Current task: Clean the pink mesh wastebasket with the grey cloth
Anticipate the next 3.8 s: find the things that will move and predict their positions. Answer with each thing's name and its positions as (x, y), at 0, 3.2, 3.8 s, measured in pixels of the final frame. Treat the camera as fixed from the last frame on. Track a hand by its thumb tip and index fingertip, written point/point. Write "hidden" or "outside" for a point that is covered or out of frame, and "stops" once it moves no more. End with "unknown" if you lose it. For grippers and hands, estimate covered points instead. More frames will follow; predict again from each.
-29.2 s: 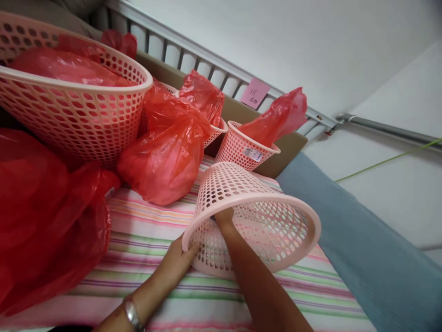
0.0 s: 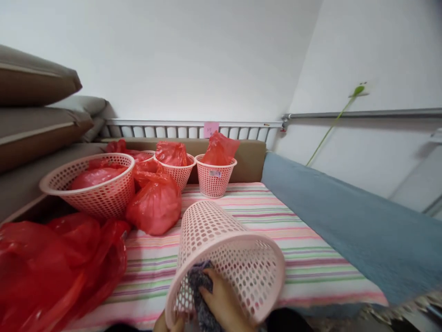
grey cloth: (202, 290) (201, 260) (211, 269)
right hand: (204, 287)/(202, 270) (196, 234)/(195, 232) (208, 253)/(208, 247)

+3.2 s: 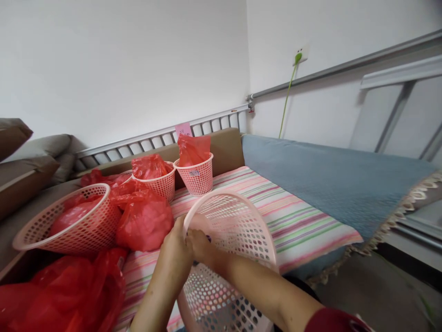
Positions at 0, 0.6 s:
grey cloth: (195, 262) (208, 267)
right hand: (186, 239)/(185, 238) (202, 253)/(202, 247)

